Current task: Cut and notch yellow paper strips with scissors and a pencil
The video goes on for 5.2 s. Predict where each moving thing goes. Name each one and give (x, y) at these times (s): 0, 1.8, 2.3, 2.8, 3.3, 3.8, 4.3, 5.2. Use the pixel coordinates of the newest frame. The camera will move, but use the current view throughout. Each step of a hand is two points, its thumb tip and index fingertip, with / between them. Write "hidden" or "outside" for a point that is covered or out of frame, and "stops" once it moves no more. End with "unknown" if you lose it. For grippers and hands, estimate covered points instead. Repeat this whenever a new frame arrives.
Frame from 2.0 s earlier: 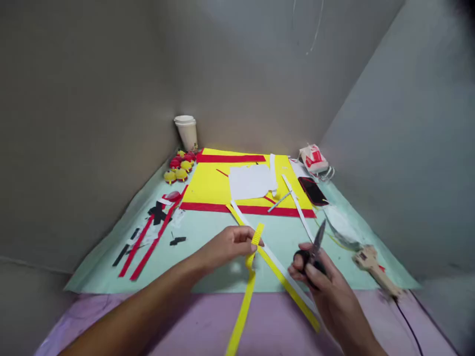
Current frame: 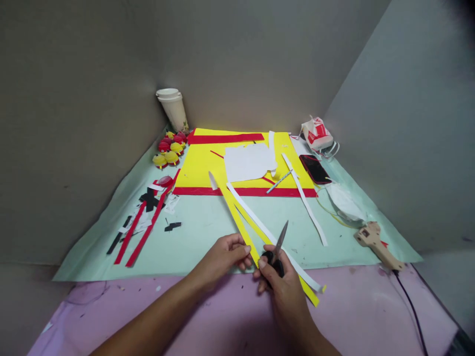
black-handled scissors: (275, 255) hidden hidden hidden (262, 283) stops
yellow paper strip: (235, 216) (231, 201) (208, 71) (235, 211) stops
left hand: (255, 248)/(254, 252) (244, 229)/(244, 219) (239, 148)/(238, 137) (253, 246)/(252, 246) (251, 245)/(246, 250) (253, 244)/(247, 250) stops

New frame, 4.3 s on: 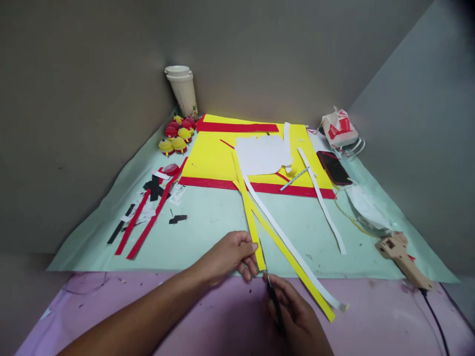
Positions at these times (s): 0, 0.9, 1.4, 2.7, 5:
yellow paper strip: (248, 210) (248, 209) (247, 209) (247, 210) (242, 245)
left hand: (267, 245)/(257, 252) (267, 244)/(257, 251) (266, 243)/(256, 250) (262, 246)/(256, 251) (238, 217)/(238, 218)

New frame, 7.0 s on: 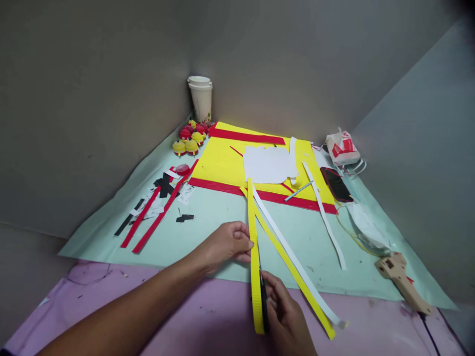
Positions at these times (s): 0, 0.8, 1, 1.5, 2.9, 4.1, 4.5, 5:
black-handled scissors: (262, 284) (275, 278) (279, 279) (285, 280) (300, 288) (303, 276) (297, 279) (281, 278)
yellow paper strip: (255, 253) (238, 234) (232, 235) (234, 244) (247, 252) stops
yellow paper strip: (283, 255) (283, 255) (283, 255) (283, 255) (272, 241) (271, 244) (267, 241) (261, 235)
left hand: (258, 246)/(252, 239) (240, 222)/(235, 216) (235, 224)/(228, 219) (234, 233)/(227, 235) (241, 189)/(238, 193) (245, 187)/(238, 186) (241, 182)/(236, 182) (241, 181)/(235, 181)
right hand: (261, 295)/(256, 275) (272, 286)/(268, 270) (276, 285)/(272, 269) (282, 288)/(277, 271) (298, 298)/(294, 273) (304, 287)/(298, 264) (294, 287)/(288, 267) (281, 294)/(279, 269)

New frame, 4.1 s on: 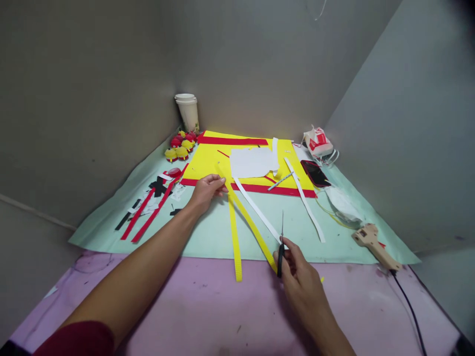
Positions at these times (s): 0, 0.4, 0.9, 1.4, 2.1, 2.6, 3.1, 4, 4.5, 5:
black-handled scissors: (281, 248) (277, 252) (264, 254) (260, 255) (253, 237) (251, 231) stops
yellow paper strip: (251, 223) (248, 222) (243, 218) (241, 215) (233, 215) (234, 204) (236, 203) (239, 199) stops
left hand: (228, 180)/(223, 181) (224, 176)/(221, 177) (224, 175)/(220, 177) (226, 179)/(222, 180) (226, 177)/(222, 174) (225, 174)/(227, 175) (233, 183)/(237, 184) (238, 184)/(239, 189) (239, 184)/(239, 190) (242, 194)/(241, 196)
right hand: (280, 254)/(278, 241) (273, 257)/(271, 246) (264, 267)/(263, 248) (258, 267)/(259, 250) (243, 245)/(247, 232) (241, 235)/(246, 226) (241, 235)/(247, 227) (246, 231)/(249, 226) stops

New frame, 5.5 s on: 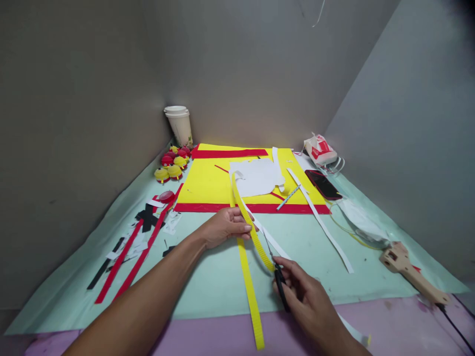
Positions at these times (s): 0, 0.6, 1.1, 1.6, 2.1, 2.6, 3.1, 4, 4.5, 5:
black-handled scissors: (277, 271) (272, 269) (272, 270) (289, 252) (283, 268) (283, 285) (301, 259) (278, 258) (295, 239) (299, 245)
yellow paper strip: (249, 224) (249, 217) (248, 216) (236, 202) (222, 200) (220, 202) (226, 208) (244, 209) (233, 205) (232, 216)
yellow paper strip with white back: (284, 255) (284, 255) (284, 255) (284, 255) (284, 255) (277, 263) (300, 267) (275, 269) (264, 254) (263, 257)
left hand: (254, 229)/(254, 221) (257, 233)/(255, 226) (258, 234)/(255, 227) (244, 212)/(245, 211) (228, 200)/(229, 197) (229, 197)/(229, 197) (231, 197)/(238, 201) (258, 220)/(265, 221) (248, 211)/(253, 212) (247, 213)/(253, 208)
right hand: (277, 282)/(271, 262) (276, 285)/(268, 262) (276, 284)/(267, 262) (296, 269)/(288, 245) (296, 305)/(281, 262) (312, 314)/(278, 270) (304, 272)/(293, 253) (276, 270)/(274, 253) (298, 252)/(294, 239) (303, 256)/(299, 241)

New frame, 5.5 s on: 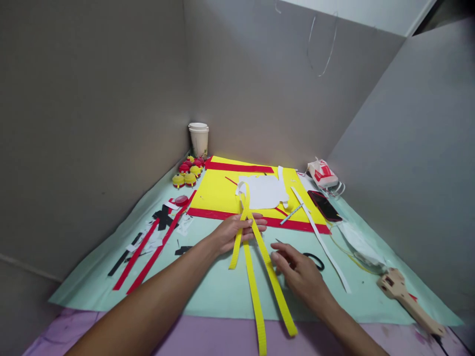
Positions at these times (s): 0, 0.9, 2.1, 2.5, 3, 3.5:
yellow paper strip with white back: (269, 266) (263, 257) (263, 260) (262, 262) (268, 265) (269, 265)
left hand: (255, 223)/(261, 217) (254, 220)/(265, 221) (251, 214)/(260, 213) (254, 215)/(266, 220) (255, 216)/(264, 216) (257, 217)/(260, 216)
right hand: (274, 254)/(270, 250) (256, 229)/(252, 234) (252, 237)/(251, 241) (251, 238)/(249, 244) (253, 235)/(253, 250) (252, 237)/(255, 253)

